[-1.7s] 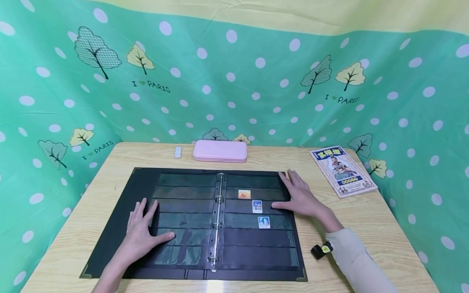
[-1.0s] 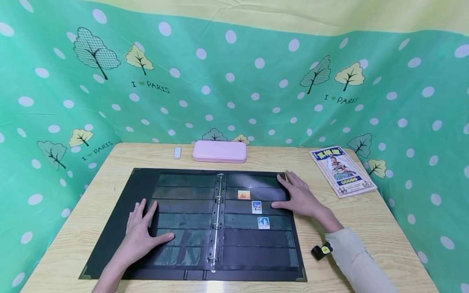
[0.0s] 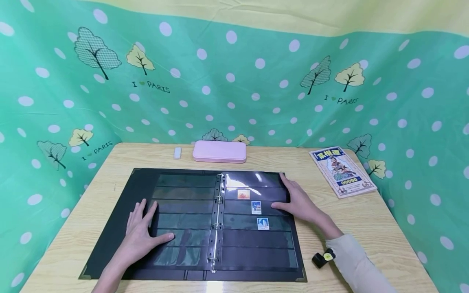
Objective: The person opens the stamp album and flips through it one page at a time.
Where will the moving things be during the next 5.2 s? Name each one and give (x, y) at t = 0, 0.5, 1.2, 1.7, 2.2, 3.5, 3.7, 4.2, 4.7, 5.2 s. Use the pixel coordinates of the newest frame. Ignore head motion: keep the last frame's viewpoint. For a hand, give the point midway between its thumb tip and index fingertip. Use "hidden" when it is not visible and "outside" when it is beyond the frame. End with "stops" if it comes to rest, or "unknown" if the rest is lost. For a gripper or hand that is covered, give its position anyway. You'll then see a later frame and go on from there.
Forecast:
black album page with three stamps: (256, 220) (256, 220) (257, 219) (257, 218) (257, 218) (239, 218) (231, 220) (225, 219) (215, 218) (208, 217)
left hand: (160, 220) (160, 220) (160, 219) (160, 220) (163, 220) (208, 218) (209, 220) (212, 220) (198, 215) (187, 213)
right hand: (274, 188) (279, 190) (286, 203) (290, 211) (291, 217) (255, 225) (254, 221) (257, 217) (270, 211) (286, 201)

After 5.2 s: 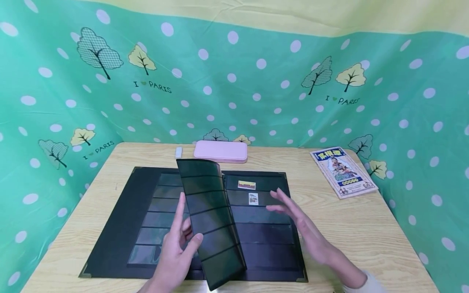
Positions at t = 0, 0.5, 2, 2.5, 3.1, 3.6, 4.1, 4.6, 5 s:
black album page with three stamps: (210, 216) (202, 216) (185, 212) (174, 212) (176, 217) (181, 218) stops
left hand: (188, 212) (175, 211) (149, 196) (137, 193) (139, 204) (146, 206) (150, 211) (160, 214) (163, 217)
right hand: (287, 201) (290, 196) (281, 215) (281, 215) unknown

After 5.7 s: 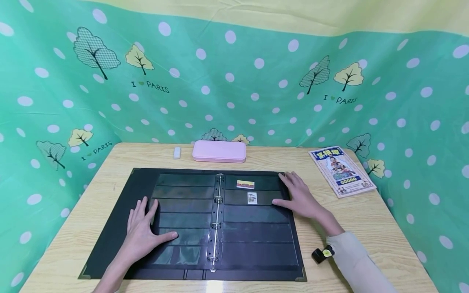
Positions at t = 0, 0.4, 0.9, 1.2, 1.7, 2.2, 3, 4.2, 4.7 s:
black album page with yellow and white stamps: (256, 220) (256, 220) (256, 220) (256, 220) (256, 220) (256, 220) (257, 219) (249, 219) (238, 219)
right hand: (275, 188) (274, 189) (274, 190) (273, 191) (273, 192) (272, 193) (282, 197) (270, 219) (259, 217)

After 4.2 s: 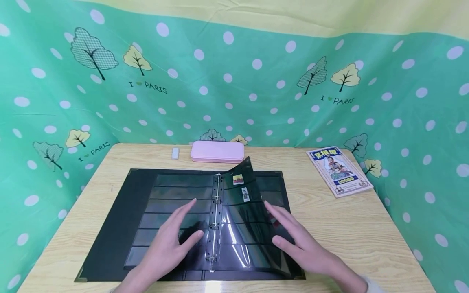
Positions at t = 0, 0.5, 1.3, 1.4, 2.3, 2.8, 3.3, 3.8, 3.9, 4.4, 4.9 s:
black album page with yellow and white stamps: (248, 219) (236, 218) (227, 220) (225, 220) (213, 215) (204, 214) (192, 213) (187, 213) (186, 212) (179, 205) (171, 214)
left hand: (196, 216) (212, 216) (214, 216) (212, 216) (193, 208) (178, 205) (164, 200) (157, 198) (158, 198) (148, 189) (133, 194)
right hand: (268, 219) (257, 217) (259, 217) (259, 216) (281, 202) (286, 196) (283, 194) (273, 210) (272, 214) unknown

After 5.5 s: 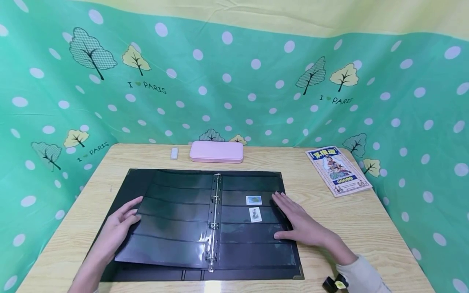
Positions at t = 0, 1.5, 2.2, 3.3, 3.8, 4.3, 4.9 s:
left hand: (135, 206) (152, 217) stops

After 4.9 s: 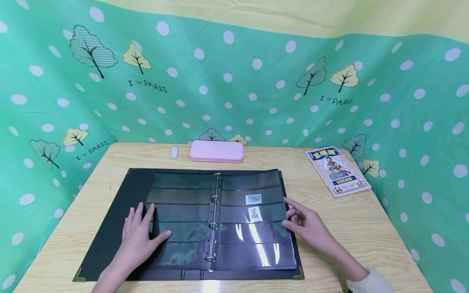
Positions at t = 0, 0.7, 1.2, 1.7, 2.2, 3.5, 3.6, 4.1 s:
black album page with blue and white stamps: (254, 219) (249, 217) (235, 220) (228, 214) (222, 217) (190, 210) (187, 210) (185, 208)
left hand: (158, 220) (188, 211) (207, 206) (214, 209) (207, 211) (163, 196) (160, 197) (159, 194)
right hand: (282, 211) (269, 211) (260, 210) (262, 211) (266, 211) (275, 206) (275, 209) (271, 226)

